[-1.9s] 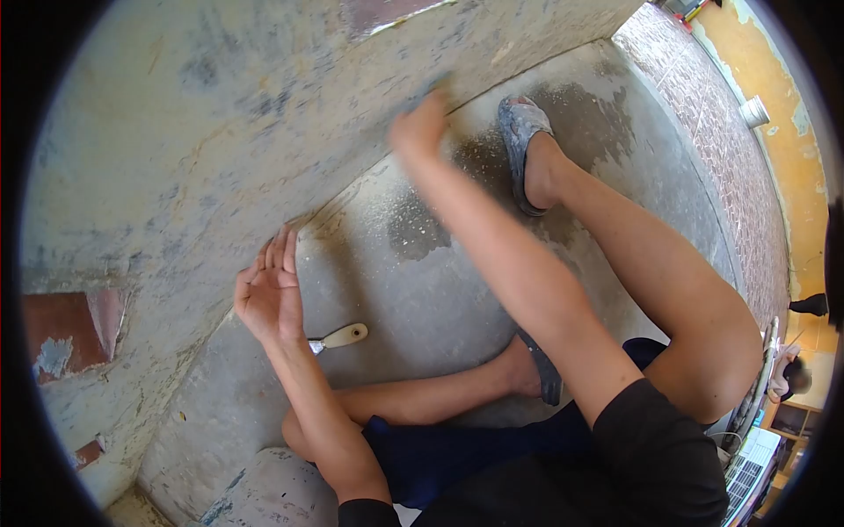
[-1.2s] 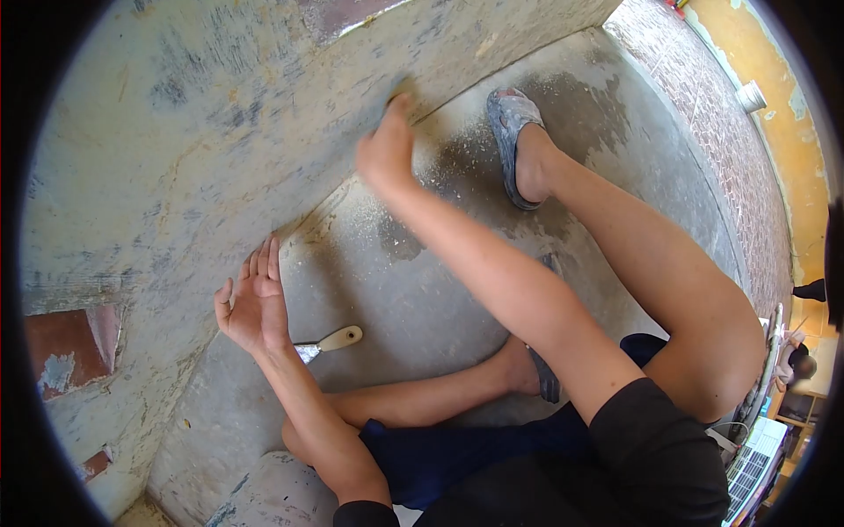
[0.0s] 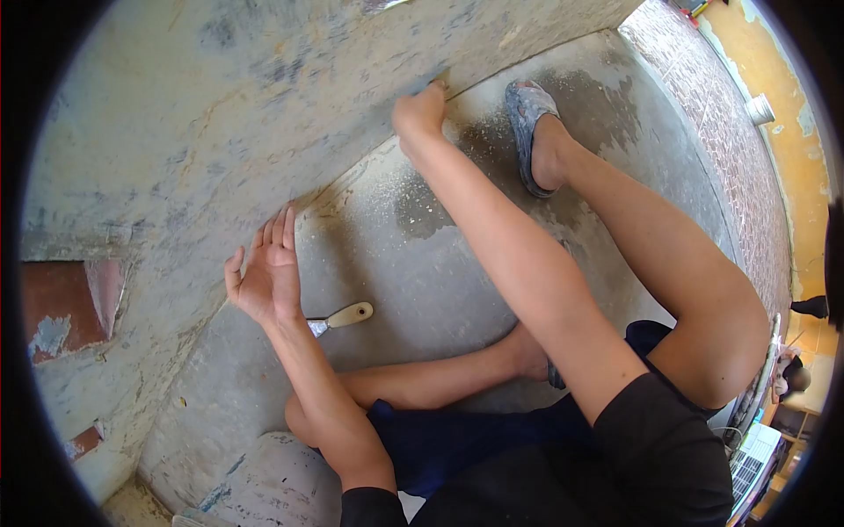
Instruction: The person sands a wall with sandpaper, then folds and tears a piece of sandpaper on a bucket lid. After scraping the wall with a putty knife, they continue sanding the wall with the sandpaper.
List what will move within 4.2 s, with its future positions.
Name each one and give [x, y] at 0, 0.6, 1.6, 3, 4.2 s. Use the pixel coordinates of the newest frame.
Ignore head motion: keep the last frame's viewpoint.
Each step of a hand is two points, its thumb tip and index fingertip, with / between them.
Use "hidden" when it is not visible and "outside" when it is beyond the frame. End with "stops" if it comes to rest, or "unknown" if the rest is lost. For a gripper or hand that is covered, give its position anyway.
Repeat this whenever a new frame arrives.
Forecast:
dark gray sandpaper with olive backing: [430, 84] [410, 124] [389, 97] [441, 208] [493, 169]
left hand: [239, 254]/[270, 216] [236, 252]/[266, 212] [241, 253]/[269, 213] [436, 220]/[413, 197] [485, 169]/[462, 160]
right hand: [394, 103]/[434, 79] [401, 118]/[404, 110] [353, 130]/[390, 100] [465, 221]/[457, 205] [517, 168]/[550, 181]

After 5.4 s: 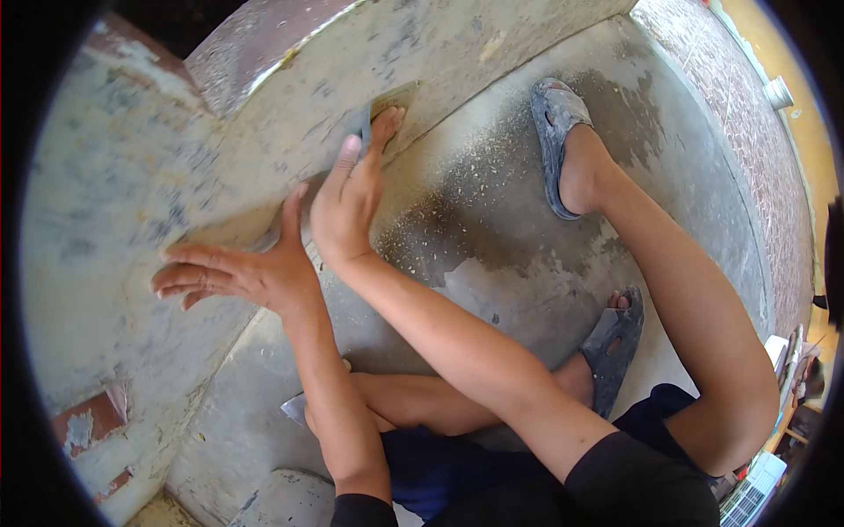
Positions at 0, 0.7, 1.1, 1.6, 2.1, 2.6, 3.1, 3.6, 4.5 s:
dark gray sandpaper with olive backing: [386, 105] [384, 113] [407, 109] [469, 75] [470, 68] [466, 87] [453, 132] [460, 110] [379, 175]
right hand: [373, 123]/[406, 103] [368, 140]/[402, 102] [397, 142]/[434, 92] [451, 97]/[473, 76] [463, 85]/[492, 59] [459, 82]/[465, 78] [481, 100]/[481, 94] [473, 96]/[470, 84] [408, 137]/[405, 131]

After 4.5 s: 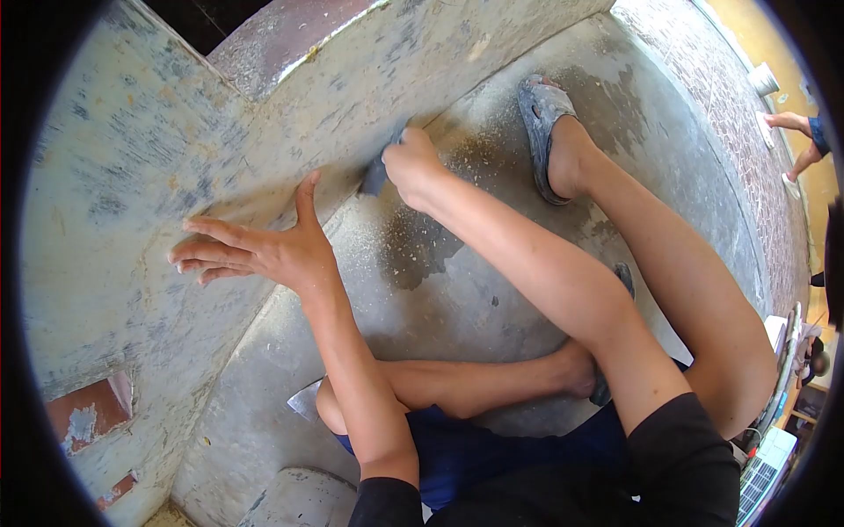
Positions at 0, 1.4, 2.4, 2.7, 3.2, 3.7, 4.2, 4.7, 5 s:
dark gray sandpaper with olive backing: [380, 169] [475, 67] [386, 226] [394, 228] [453, 224] [610, 207] [545, 167] [460, 59] [462, 56]
left hand: [318, 177]/[190, 221] [312, 180]/[192, 221] [394, 228]/[385, 212] [390, 241]/[388, 205] [424, 205]/[445, 198] [607, 159]/[592, 147] [540, 109]/[522, 87] [417, 25]/outside [421, 19]/outside
right hand: [406, 132]/[403, 127] [479, 56]/[480, 60] [399, 266]/[404, 238] [402, 276]/[399, 223] [437, 246]/[445, 201] [632, 153]/[606, 157] [539, 168]/[525, 156] [455, 73]/[482, 49] [456, 63]/[480, 44]

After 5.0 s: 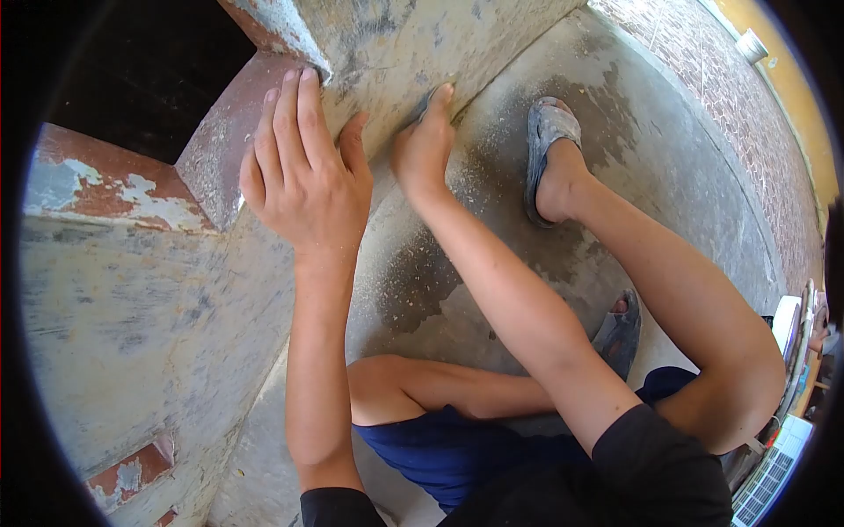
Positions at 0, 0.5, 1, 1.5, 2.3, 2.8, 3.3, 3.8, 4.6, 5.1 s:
dark gray sandpaper with olive backing: [426, 103] [428, 99] [440, 91] [435, 114] [407, 165] [446, 76] [458, 84] [447, 77] [452, 69] [449, 77]
left hand: [357, 105]/[310, 74] [364, 103]/[315, 73] [355, 117]/[314, 79] [326, 193]/[238, 213] [313, 196]/[203, 245] unknown
right hand: [421, 112]/[443, 86] [424, 120]/[447, 87] [437, 109]/[455, 81] [430, 133]/[453, 96] [370, 198]/[391, 145] [426, 87]/[450, 69] [448, 76]/[454, 67] [427, 111]/[455, 75] [432, 107]/[452, 72] [431, 119]/[446, 76]

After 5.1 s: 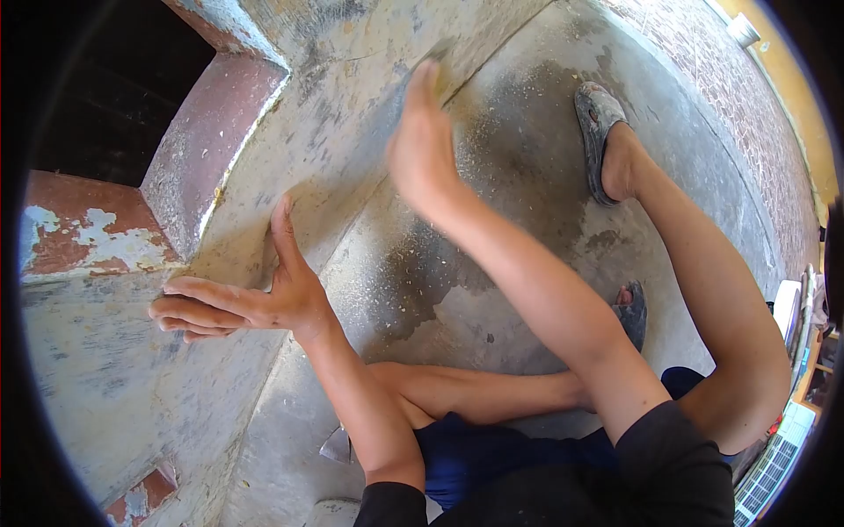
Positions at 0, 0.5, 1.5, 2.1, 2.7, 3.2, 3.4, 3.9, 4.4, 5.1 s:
dark gray sandpaper with olive backing: [433, 66] [429, 50] [422, 34] [423, 54] [373, 91] [383, 66] [397, 22] [397, 189] [471, 249] [489, 276]
right hand: [414, 113]/[429, 65] [410, 101]/[436, 57] [407, 103]/[417, 33] [405, 109]/[416, 43] [369, 174]/[356, 104] [376, 140]/[351, 65] [385, 119]/[360, 37] [404, 212]/[400, 153] [495, 239]/[490, 213] [495, 244]/[489, 224]

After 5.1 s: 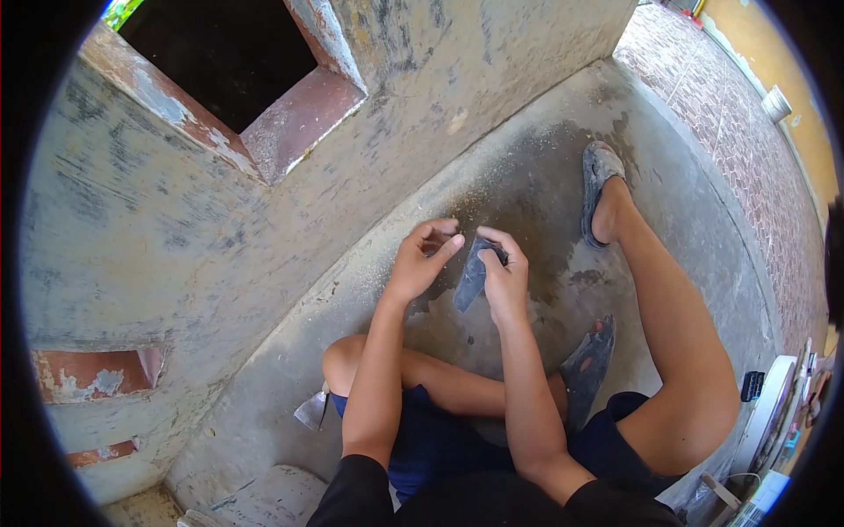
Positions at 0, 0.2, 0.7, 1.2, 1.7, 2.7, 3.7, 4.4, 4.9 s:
dark gray sandpaper with olive backing: [473, 271] [472, 269] [463, 270] [471, 275] [461, 243] [475, 239] [449, 248] [433, 252] [494, 172]
left hand: [466, 251]/[448, 217] [480, 279]/[474, 239] [458, 252]/[459, 247] [465, 254]/[462, 246] [447, 230]/[447, 225] [485, 258]/[475, 228] [458, 238]/[455, 222] [436, 244]/[439, 235] [438, 213]/[418, 182]
right hand: [482, 247]/[480, 232] [491, 235]/[475, 234] [477, 249]/[479, 246] [480, 248]/[484, 239] [462, 277]/[480, 219] [450, 264]/[472, 222] [434, 291]/[472, 222] [417, 296]/[456, 226] [500, 174]/[500, 167]

